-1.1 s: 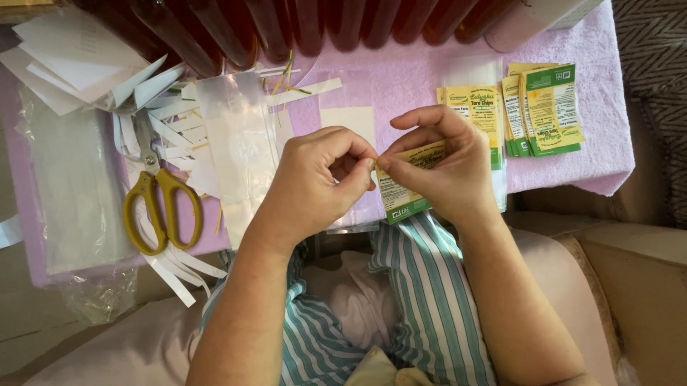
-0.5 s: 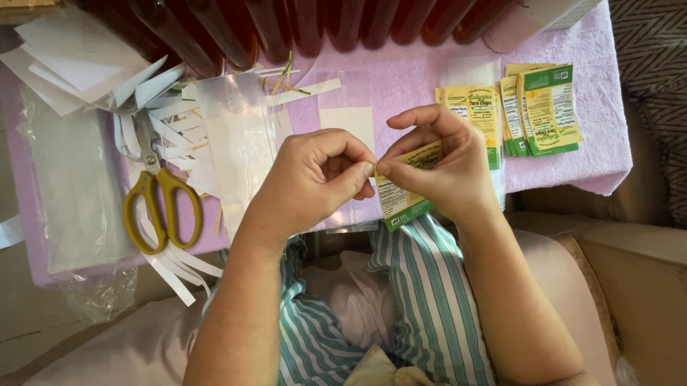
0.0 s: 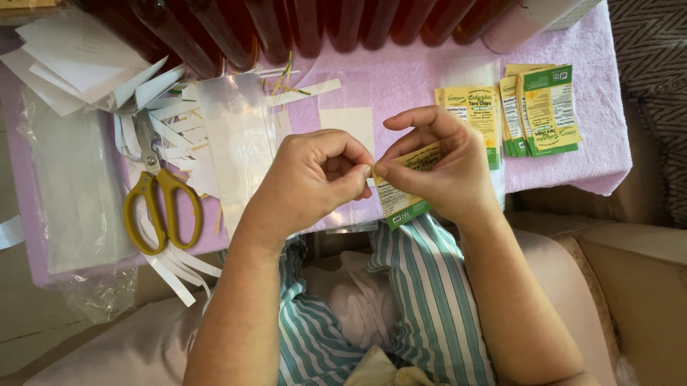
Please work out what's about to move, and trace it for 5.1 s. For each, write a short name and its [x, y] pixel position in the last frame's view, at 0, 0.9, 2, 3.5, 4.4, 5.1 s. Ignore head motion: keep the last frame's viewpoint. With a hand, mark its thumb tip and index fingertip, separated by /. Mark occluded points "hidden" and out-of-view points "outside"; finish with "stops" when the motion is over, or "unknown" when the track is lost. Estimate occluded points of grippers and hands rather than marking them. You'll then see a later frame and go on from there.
right hand: [374, 177]/[384, 130] [377, 172]/[395, 123] [375, 167]/[393, 119] [375, 175]/[392, 124] [374, 184]/[388, 127] [375, 186]/[388, 130]

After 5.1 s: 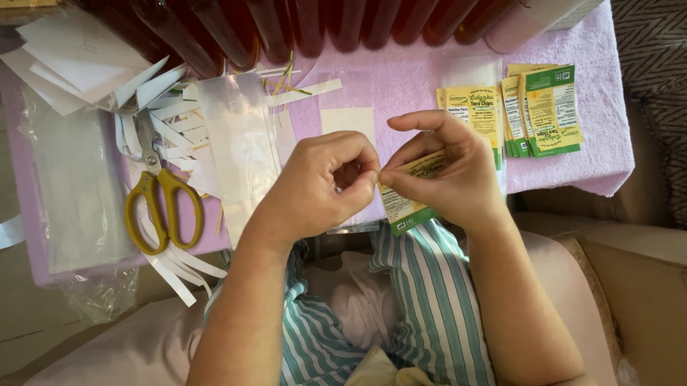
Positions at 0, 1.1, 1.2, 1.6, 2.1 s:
left hand: [374, 175]/[372, 185] [382, 172]/[385, 174] stops
right hand: [377, 185]/[390, 129] [384, 176]/[405, 112] stops

